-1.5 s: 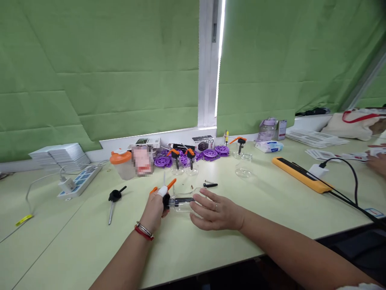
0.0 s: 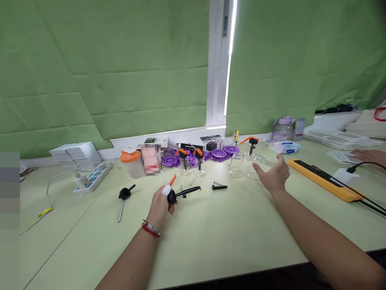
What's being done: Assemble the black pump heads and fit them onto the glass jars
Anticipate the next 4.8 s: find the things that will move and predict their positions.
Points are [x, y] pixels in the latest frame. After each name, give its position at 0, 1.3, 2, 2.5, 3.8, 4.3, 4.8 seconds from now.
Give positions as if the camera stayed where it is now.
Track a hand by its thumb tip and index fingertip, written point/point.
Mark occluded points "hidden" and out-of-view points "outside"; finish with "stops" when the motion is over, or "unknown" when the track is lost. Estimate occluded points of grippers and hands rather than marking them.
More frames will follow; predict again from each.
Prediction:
black pump head with metal spout: [172, 197] [187, 197] [190, 199] [189, 199] [188, 198] [188, 197] [184, 201]
orange pump lever: [173, 180] [191, 216] [196, 217] [195, 216] [194, 214] [194, 213] [190, 218]
black pump tube with spring: [191, 190] [200, 197] [201, 198] [200, 198] [200, 197] [200, 196] [201, 200]
left hand: [170, 186]/[174, 194] [194, 202]/[188, 190] [194, 203]/[194, 206] [193, 202]/[193, 207] [193, 201]/[192, 207] [193, 200]/[192, 205] [190, 204]/[184, 205]
right hand: [255, 164]/[278, 155] [203, 199]/[200, 197] [203, 201]/[199, 190] [203, 200]/[201, 197] [203, 199]/[202, 196] [203, 199]/[202, 196] [204, 201]/[204, 201]

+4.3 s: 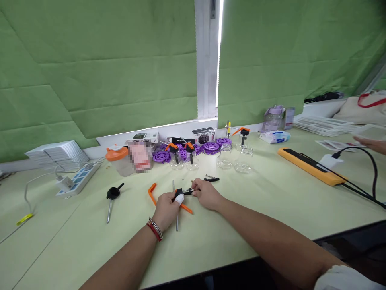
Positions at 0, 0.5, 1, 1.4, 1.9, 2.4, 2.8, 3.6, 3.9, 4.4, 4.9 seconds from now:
black pump head with metal spout: [179, 193] [175, 197] [173, 199] hidden hidden hidden hidden hidden hidden hidden hidden
orange pump lever: [186, 208] [182, 213] [183, 215] stops
black pump tube with spring: [191, 191] [192, 195] [201, 188] [204, 188] [209, 186] [208, 185] [212, 183] stops
left hand: [184, 195]/[184, 200] [181, 199]/[175, 201] [181, 196]/[172, 196] [191, 189]/[186, 198] [192, 190]/[198, 192] [191, 189]/[196, 192] [198, 177]/[203, 177] [202, 176]/[208, 176] stops
right hand: [194, 193]/[193, 190] [196, 195]/[196, 195] [205, 190]/[205, 189] [207, 189]/[208, 188] [211, 190]/[210, 188] [210, 184]/[209, 185] [214, 171]/[209, 171] [213, 175]/[209, 178] [213, 174]/[209, 179] [213, 175]/[210, 180] [216, 173]/[210, 176]

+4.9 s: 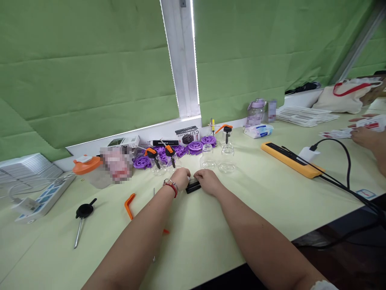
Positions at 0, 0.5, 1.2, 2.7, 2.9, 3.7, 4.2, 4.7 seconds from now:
black pump head with metal spout: hidden hidden hidden [153, 214] [153, 214] [149, 218] [152, 225] [150, 231]
left hand: [186, 180]/[190, 178] [184, 188]/[192, 185] [187, 188]/[190, 184] [157, 175]/[158, 171] [132, 198]/[132, 198] [153, 223]/[153, 216] [149, 233]/[157, 223] [145, 241]/[155, 232]
right hand: [198, 177]/[193, 180] [197, 178]/[193, 183] [199, 179]/[196, 185] [198, 178]/[193, 179] [196, 175]/[191, 173] [153, 228]/[159, 226] [153, 215]/[164, 220] [151, 195]/[152, 198]

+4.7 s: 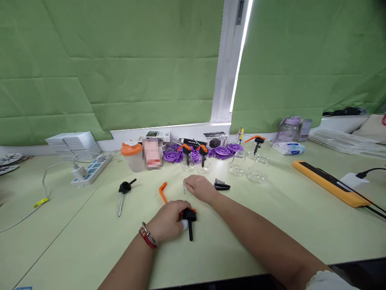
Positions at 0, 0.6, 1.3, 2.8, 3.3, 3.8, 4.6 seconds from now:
black pump head with metal spout: [189, 215] [181, 194] [210, 179] [65, 202] [105, 190] [109, 190] [115, 188]
orange pump lever: hidden [174, 204] [158, 187] stops
black pump head with metal spout and orange lever: [187, 150] [187, 150] [187, 150] [187, 150] [187, 150] [187, 150] [174, 145]
left hand: [183, 222]/[192, 217] [182, 203]/[181, 198] [156, 186]/[157, 188] [80, 198]/[73, 205] [110, 186]/[103, 196] unknown
right hand: [186, 184]/[186, 187] [184, 197]/[183, 194] [210, 188]/[210, 186] [201, 206]/[193, 201] [201, 205]/[194, 201] [201, 205]/[194, 205] [205, 199]/[199, 198]

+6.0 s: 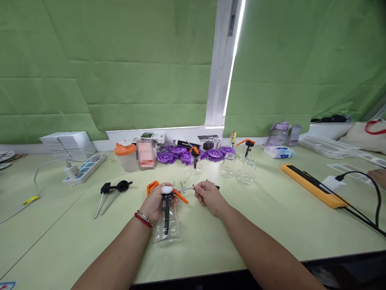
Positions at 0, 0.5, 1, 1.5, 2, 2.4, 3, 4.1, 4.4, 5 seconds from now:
clear glass jar: [166, 223] [164, 225] [164, 225] [167, 209] [173, 194] [186, 188] [187, 193] [179, 191] [215, 182] [242, 182]
black pump head with metal spout and orange lever: [168, 195] [166, 194] [166, 194] [155, 187] [153, 183] [167, 185] [168, 191] [158, 189] [152, 185] [160, 187]
left hand: [173, 189]/[172, 187] [171, 188]/[170, 186] [171, 187]/[171, 186] [157, 180]/[156, 179] [154, 176]/[152, 174] [166, 179]/[170, 181] [167, 179]/[167, 188] [159, 177]/[158, 186] [153, 175]/[153, 181] [160, 178]/[161, 182]
right hand: [194, 184]/[195, 190] [192, 187]/[192, 185] [194, 187]/[193, 186] [196, 191]/[195, 196] [194, 184]/[188, 192] [195, 182]/[193, 186] [196, 189]/[193, 176] [195, 199]/[182, 192] [216, 192]/[219, 174] [236, 190]/[247, 179]

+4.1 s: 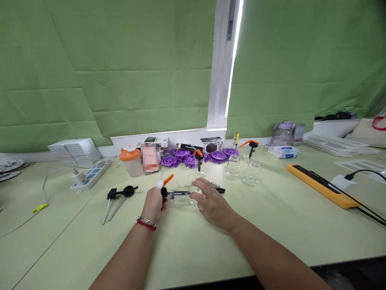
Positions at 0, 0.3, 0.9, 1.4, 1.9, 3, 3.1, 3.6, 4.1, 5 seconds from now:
clear glass jar: [186, 195] [221, 185] [248, 184] stops
black pump head with metal spout and orange lever: [164, 193] [158, 189] [167, 192] [176, 200] [188, 193] [186, 198] stops
left hand: [165, 182]/[164, 190] [158, 179]/[159, 186] [166, 182]/[167, 186] [178, 186]/[179, 196] [190, 201]/[187, 189] [193, 200]/[188, 202] stops
right hand: [202, 203]/[189, 196] [223, 195]/[225, 176] [242, 193]/[253, 181] [209, 202]/[196, 196] [204, 195]/[201, 191] [198, 198]/[196, 195] stops

